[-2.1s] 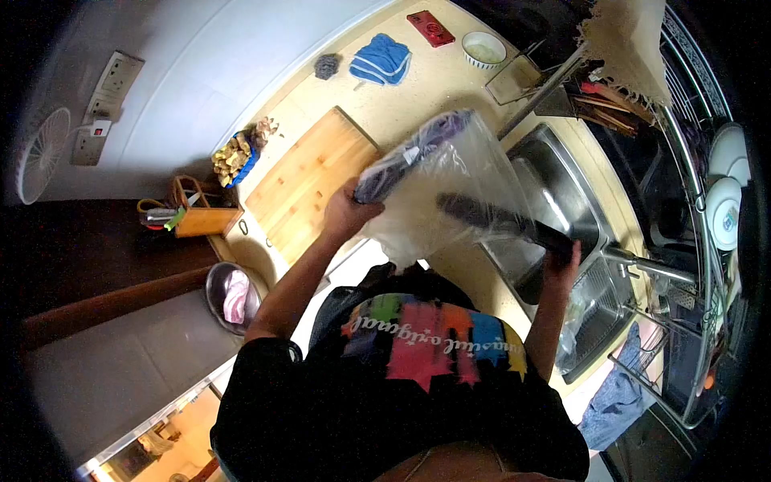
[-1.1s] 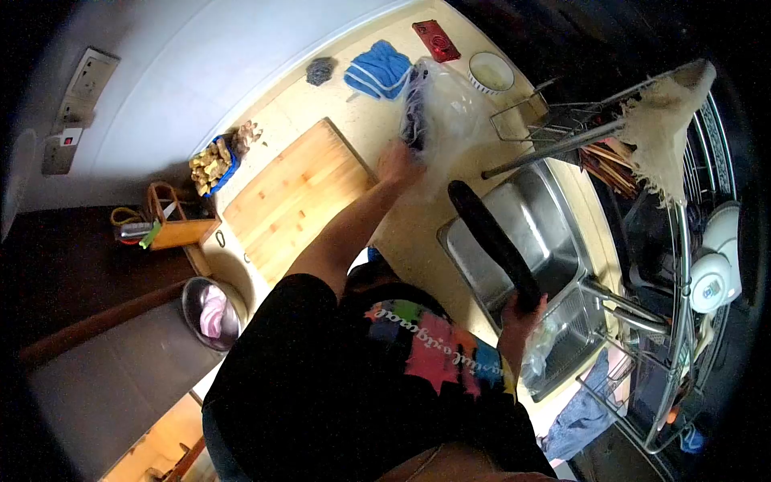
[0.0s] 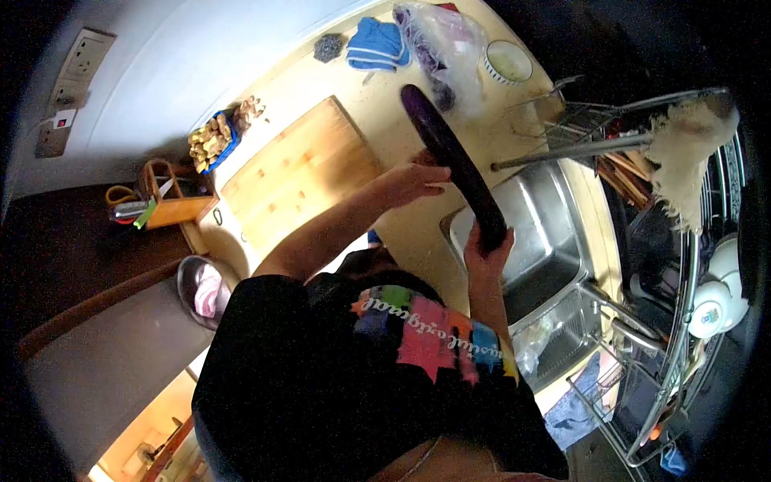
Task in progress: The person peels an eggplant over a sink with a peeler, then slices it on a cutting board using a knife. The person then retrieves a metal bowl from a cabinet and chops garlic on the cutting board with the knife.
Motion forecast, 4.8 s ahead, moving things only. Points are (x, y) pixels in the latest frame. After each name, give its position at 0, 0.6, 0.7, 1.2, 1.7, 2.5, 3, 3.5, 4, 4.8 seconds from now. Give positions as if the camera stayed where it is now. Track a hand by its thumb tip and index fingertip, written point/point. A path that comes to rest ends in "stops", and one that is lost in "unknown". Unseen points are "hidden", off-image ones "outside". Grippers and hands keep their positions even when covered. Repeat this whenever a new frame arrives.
long purple eggplant: (458, 163) (456, 215) (482, 243) (504, 316) (484, 304) (256, 281) (323, 274) (478, 334) (516, 343) (523, 326)
pale pink peeler: hidden hidden hidden (649, 430) (649, 430) (649, 430) (649, 430) (649, 430) (649, 430) (571, 395)
left hand: (443, 166)/(449, 156) (409, 243)/(424, 222) (416, 262)/(420, 251) (472, 317)/(483, 288) (444, 343)/(454, 305) (266, 313)/(262, 294) (312, 294)/(312, 295) (472, 344)/(454, 341) (514, 351)/(494, 349) (523, 333)/(514, 331)
right hand: (513, 228)/(497, 215) (551, 278)/(539, 242) (548, 293)/(544, 266) (545, 331)/(550, 311) (578, 321)/(561, 289) (234, 237)/(243, 249) (359, 278)/(358, 283) (550, 398)/(552, 391) (642, 441)/(644, 440) (565, 419)/(573, 402)

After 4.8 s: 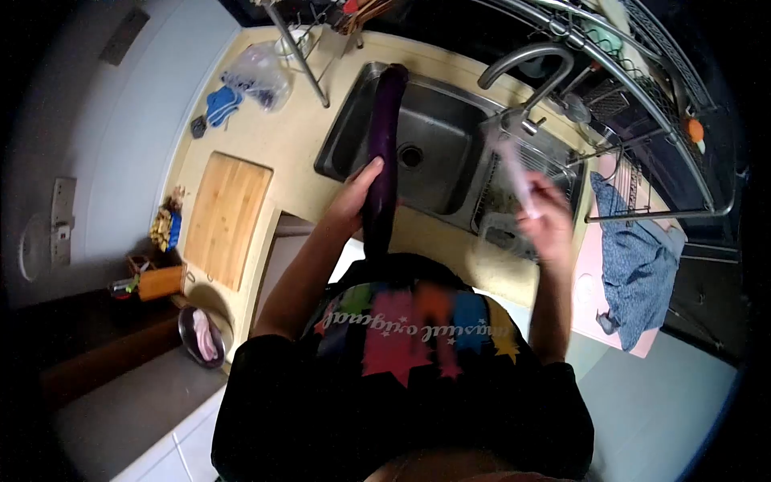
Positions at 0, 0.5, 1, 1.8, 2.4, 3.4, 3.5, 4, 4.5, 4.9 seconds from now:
long purple eggplant: (382, 159) (399, 161) (396, 136) (395, 141) (387, 120) (394, 111) (404, 119) (404, 115) (412, 126) (394, 117)
pale pink peeler: (513, 169) (445, 98) (407, 104) (441, 97) (420, 178) (435, 169) (452, 128) (429, 142) (449, 78) (419, 141)
left hand: (381, 161)/(392, 174) (397, 155)/(403, 150) (387, 124)/(402, 127) (390, 121)/(400, 126) (378, 100)/(393, 107) (387, 90)/(397, 98) (402, 98)/(410, 107) (396, 93)/(402, 98) (407, 102)/(422, 114) (388, 95)/(399, 102)
right hand: (537, 196)/(528, 174) (452, 117)/(454, 102) (418, 122)/(419, 107) (450, 111)/(450, 106) (436, 192)/(434, 172) (449, 181)/(448, 161) (463, 149)/(463, 134) (443, 158)/(440, 140) (458, 91)/(461, 84) (433, 158)/(429, 138)

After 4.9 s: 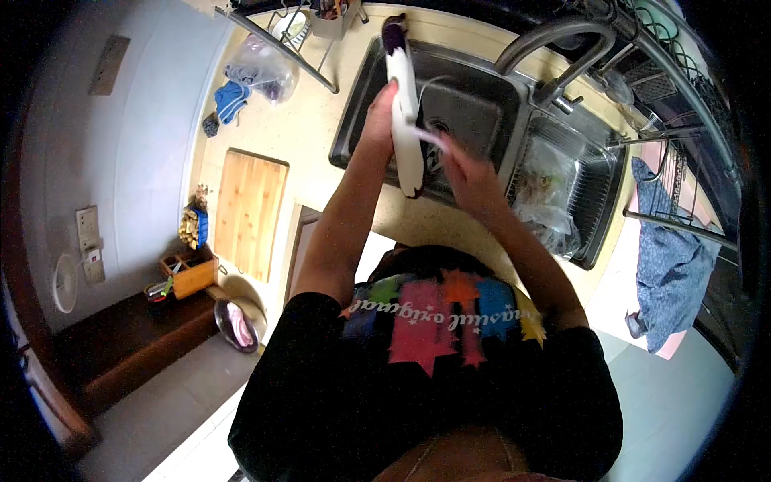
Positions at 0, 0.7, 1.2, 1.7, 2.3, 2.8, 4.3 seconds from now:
long purple eggplant: (404, 106) (418, 117) (389, 97) (409, 113) (424, 124) (394, 100) (420, 127)
pale pink peeler: (430, 139) (433, 69) (455, 174) (429, 110) (462, 62) (438, 178) (441, 77)
left hand: (392, 82)/(409, 87) (408, 86)/(427, 102) (364, 67)/(390, 72) (391, 84)/(414, 94) (410, 92)/(432, 104) (384, 71)/(394, 73) (416, 89)/(430, 102)
right hand: (446, 160)/(440, 136) (448, 85)/(446, 75) (470, 189)/(463, 173) (440, 128)/(439, 106) (474, 85)/(473, 75) (453, 193)/(446, 174) (452, 92)/(456, 77)

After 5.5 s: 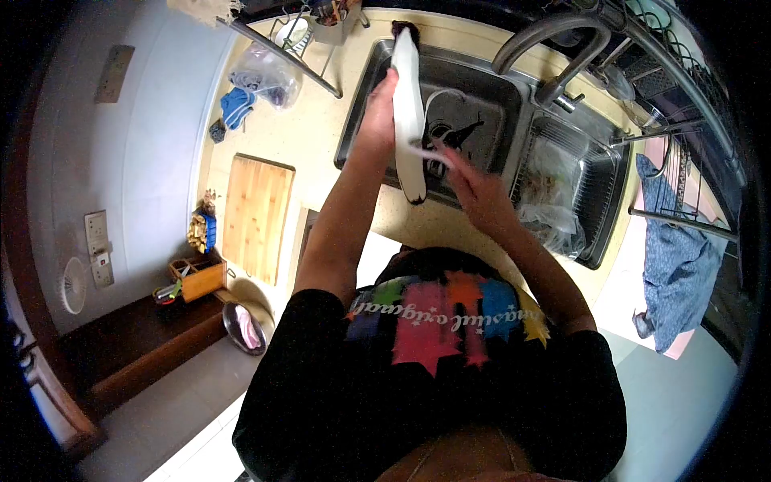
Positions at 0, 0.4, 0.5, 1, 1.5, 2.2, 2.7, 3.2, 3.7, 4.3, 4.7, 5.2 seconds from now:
long purple eggplant: (408, 112) (401, 120) (421, 136) (408, 117) (418, 126) (402, 109) (410, 106) (425, 99) (414, 94) (405, 93) (406, 102) (414, 97)
pale pink peeler: (432, 155) (472, 123) (468, 65) (431, 156) (472, 68) (468, 169) (465, 176) (479, 122) (454, 145) (480, 170) (493, 160) (482, 138)
left hand: (392, 72)/(411, 79) (380, 78)/(409, 89) (410, 93)/(435, 113) (388, 75)/(412, 86) (402, 82)/(434, 98) (373, 66)/(404, 72) (391, 71)/(394, 70) (424, 75)/(409, 78) (414, 80)/(419, 79) (410, 79)/(397, 77) (410, 85)/(401, 86) (406, 79)/(410, 78)
right hand: (452, 175)/(447, 153) (485, 143)/(479, 126) (480, 83)/(480, 73) (448, 175)/(444, 151) (485, 92)/(485, 78) (484, 190)/(482, 169) (480, 201)/(475, 169) (447, 150)/(472, 146) (468, 167)/(468, 141) (485, 189)/(481, 163) (499, 182)/(493, 160) (485, 167)/(491, 141)

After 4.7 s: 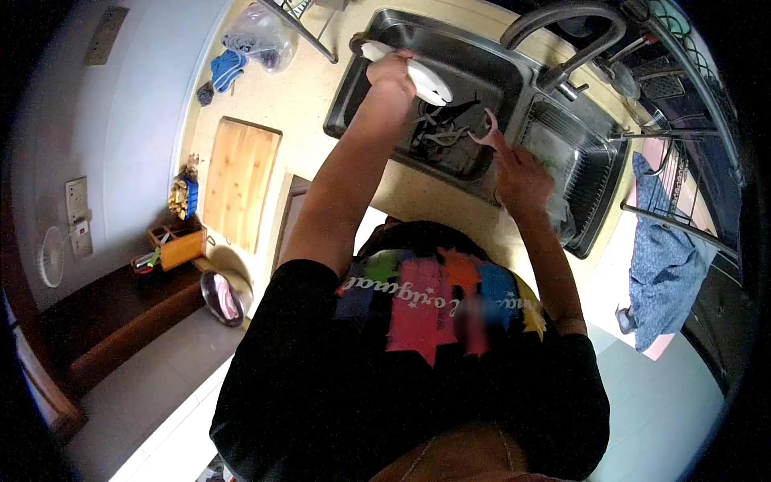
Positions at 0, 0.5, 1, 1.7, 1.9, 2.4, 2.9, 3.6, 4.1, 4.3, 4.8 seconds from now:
long purple eggplant: (405, 70) (414, 65) (421, 72) (417, 99) (421, 156) (407, 74) (427, 56) (422, 58) (429, 49) (425, 52) (431, 57)
pale pink peeler: (492, 135) (485, 110) (470, 101) (518, 119) (536, 97) (504, 135) (460, 110) (477, 137) (467, 122) (487, 132) (496, 149)
left hand: (411, 53)/(401, 54) (407, 47)/(412, 46) (409, 45)/(421, 42) (419, 109)/(420, 91) (413, 173)/(428, 143) (390, 65)/(429, 70) (417, 42)/(435, 55) (422, 31)/(424, 42) (425, 28)/(431, 36) (431, 37)/(413, 38) (442, 38)/(424, 37)
right hand: (496, 158)/(492, 135) (484, 139)/(494, 114) (478, 131)/(482, 103) (501, 140)/(509, 131) (522, 112)/(512, 100) (488, 144)/(482, 133) (477, 127)/(477, 111) (495, 152)/(494, 134) (478, 146)/(477, 127) (494, 147)/(497, 128) (500, 165)/(500, 147)

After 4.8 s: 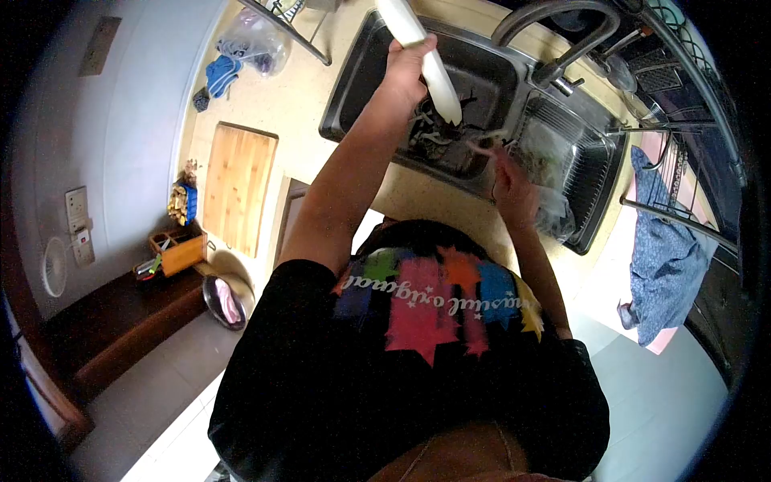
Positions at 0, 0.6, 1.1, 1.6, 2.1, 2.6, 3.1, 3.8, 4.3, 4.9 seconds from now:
long purple eggplant: (423, 57) (435, 50) (432, 49) (408, 54) (427, 66) (412, 68) (421, 61) (433, 67) (413, 67) (406, 66)
pale pink peeler: (492, 147) (482, 117) (477, 103) (503, 172) (464, 105) (469, 158) (452, 109) (455, 102) (480, 162) (474, 156)
left hand: (434, 37)/(416, 36) (457, 52)/(440, 45) (471, 63)/(454, 60) (424, 38)/(401, 41) (449, 47)/(422, 43) (427, 41)/(403, 45) (423, 28)/(416, 40) (433, 46)/(428, 44) (409, 39)/(403, 42) (412, 41)/(388, 44)
right hand: (496, 163)/(496, 146) (493, 136)/(492, 112) (490, 125)/(492, 104) (509, 183)/(510, 168) (483, 124)/(481, 107) (486, 175)/(484, 160) (463, 126)/(465, 108) (471, 120)/(471, 103) (496, 172)/(496, 160) (487, 171)/(487, 157)

